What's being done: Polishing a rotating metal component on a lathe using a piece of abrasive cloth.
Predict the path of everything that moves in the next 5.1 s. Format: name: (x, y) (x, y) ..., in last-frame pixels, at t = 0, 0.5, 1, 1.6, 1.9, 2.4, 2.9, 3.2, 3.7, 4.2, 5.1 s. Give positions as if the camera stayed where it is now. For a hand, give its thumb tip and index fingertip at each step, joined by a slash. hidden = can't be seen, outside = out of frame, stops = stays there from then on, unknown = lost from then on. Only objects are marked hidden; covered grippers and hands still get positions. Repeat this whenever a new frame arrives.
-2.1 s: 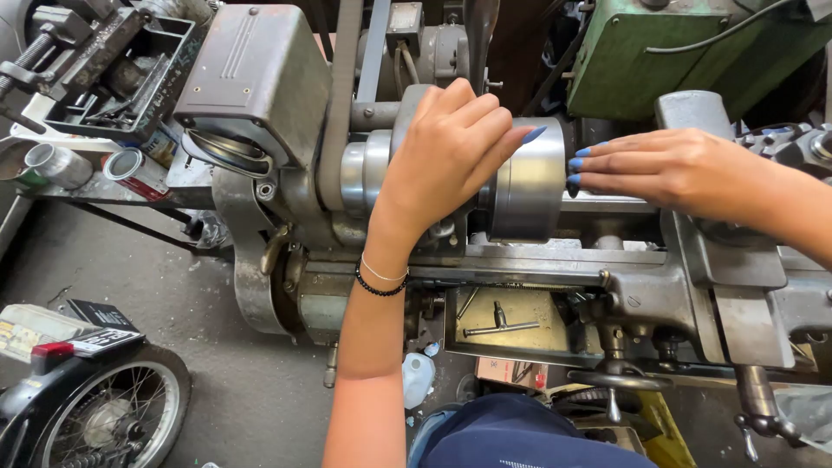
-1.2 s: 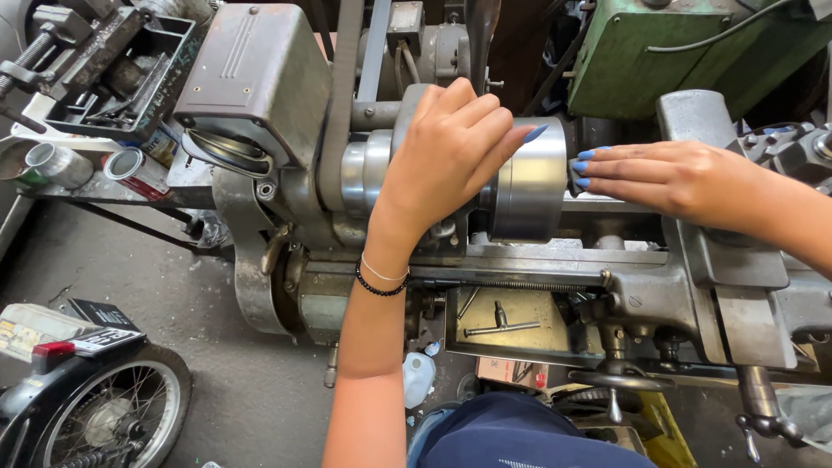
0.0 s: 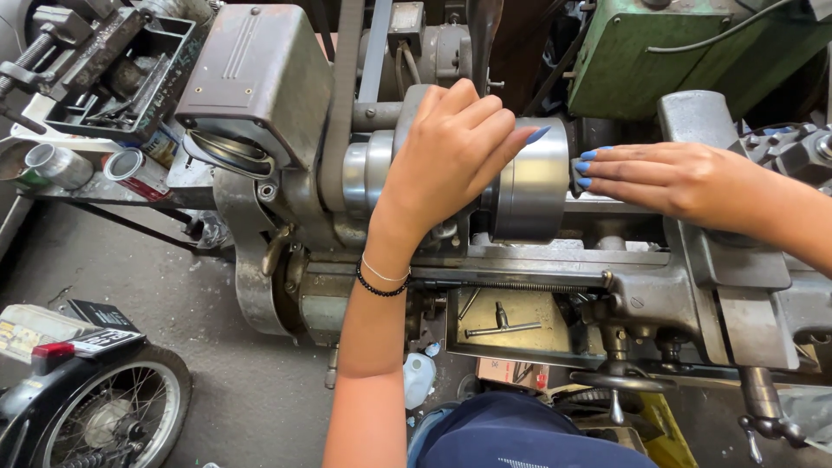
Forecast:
dark grey abrasive cloth: (576, 175) (578, 177) (578, 177) (635, 120) (633, 134) (647, 133) (600, 158) (592, 162) stops
left hand: (536, 133)/(491, 146) (536, 133)/(490, 146) (535, 135)/(490, 146) (559, 143)/(545, 115) (616, 157)/(589, 141) (683, 118)/(626, 80) (633, 47)/(547, 73) (623, 41)/(536, 71) (622, 54)/(543, 81) (627, 62)/(536, 93) (617, 55)/(532, 88)
right hand: (627, 199)/(590, 183) (627, 199)/(590, 184) (625, 201)/(590, 184) (645, 134)/(654, 80) (637, 153)/(652, 108) (654, 120)/(650, 105) (632, 161)/(607, 150) (622, 173)/(597, 161) (614, 184)/(592, 170) (615, 187)/(591, 175) (611, 189)/(590, 178)

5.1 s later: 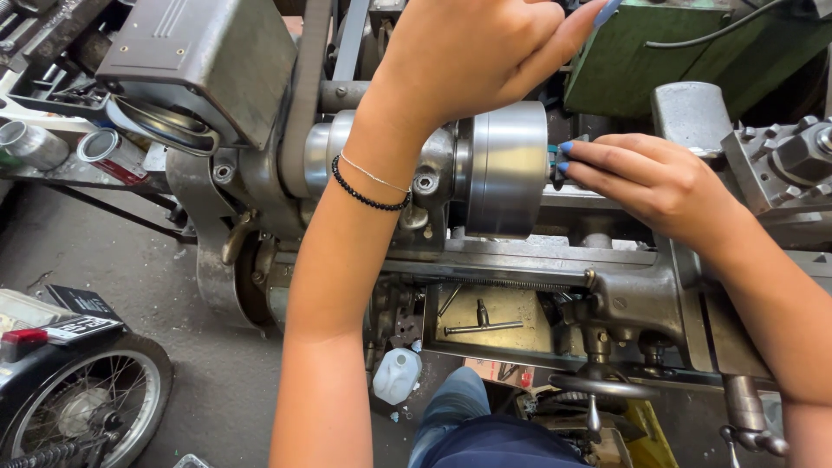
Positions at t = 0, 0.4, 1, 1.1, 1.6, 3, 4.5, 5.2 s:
dark grey abrasive cloth: (572, 152) (571, 152) (572, 153) (571, 153) (572, 153) (573, 152) (601, 133) (605, 137)
left hand: (594, 21)/(502, 60) (592, 20)/(502, 59) (585, 14)/(501, 56) (579, 9)/(502, 50) (566, 2)/(516, 28) outside/(509, 32) (588, 11)/(507, 51) (604, 33)/(532, 68)
right hand: (590, 179)/(568, 166) (591, 179)/(570, 166) (586, 180)/(569, 166) (590, 178)/(569, 166) (591, 180)/(570, 166) (591, 180)/(571, 166) (609, 135)/(597, 125) (612, 150)/(600, 121)

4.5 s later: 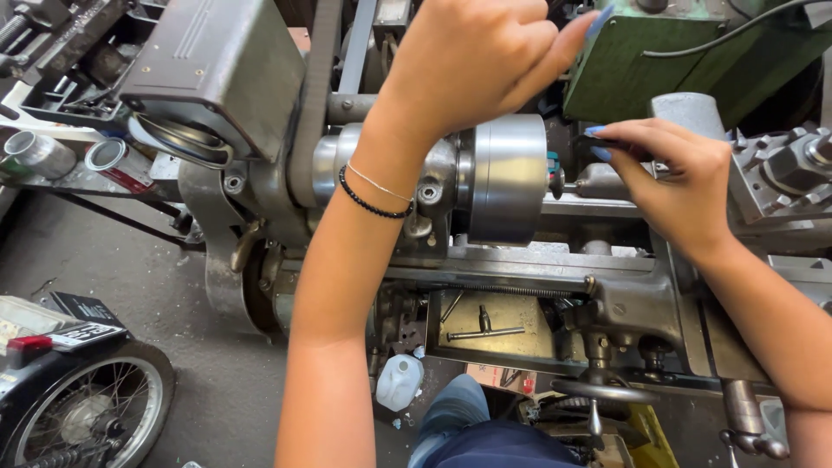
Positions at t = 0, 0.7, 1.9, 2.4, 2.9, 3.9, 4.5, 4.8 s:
dark grey abrasive cloth: (602, 142) (606, 146) (610, 112) (633, 125) (651, 99) (627, 132) (632, 145) (665, 134)
left hand: (589, 31)/(511, 66) (604, 51)/(536, 82) (621, 126)/(582, 102) (619, 132)/(611, 121) (630, 99)/(606, 93) (620, 142)/(585, 120) (636, 156)/(602, 137) (648, 139)/(613, 123)
right hand: (609, 144)/(598, 135) (613, 159)/(601, 131) (619, 125)/(641, 119) (647, 103)/(672, 63) (632, 126)/(672, 76) (630, 141)/(639, 118) (639, 140)/(655, 147) (644, 154)/(675, 126)

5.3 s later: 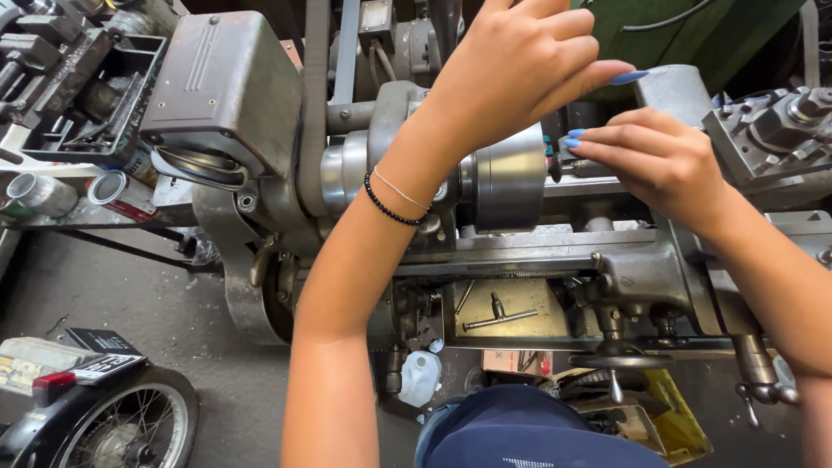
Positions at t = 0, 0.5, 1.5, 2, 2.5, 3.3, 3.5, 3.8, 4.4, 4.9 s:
right hand: (596, 153)/(575, 144) (589, 161)/(570, 151) (590, 166)/(574, 156) stops

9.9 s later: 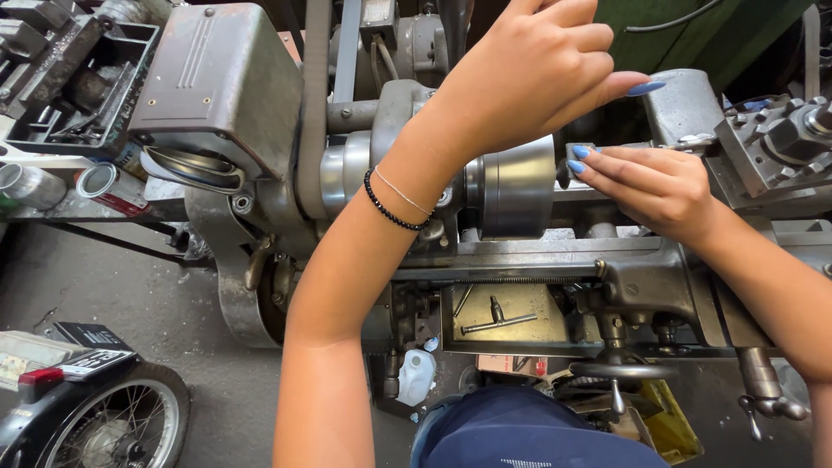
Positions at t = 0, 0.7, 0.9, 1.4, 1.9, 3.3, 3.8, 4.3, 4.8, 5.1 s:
right hand: (596, 176)/(580, 171) (596, 177)/(580, 171) (596, 176)/(580, 172) (593, 176)/(580, 171) (597, 178)/(581, 172) (593, 159)/(590, 156) (597, 164)/(591, 162) stops

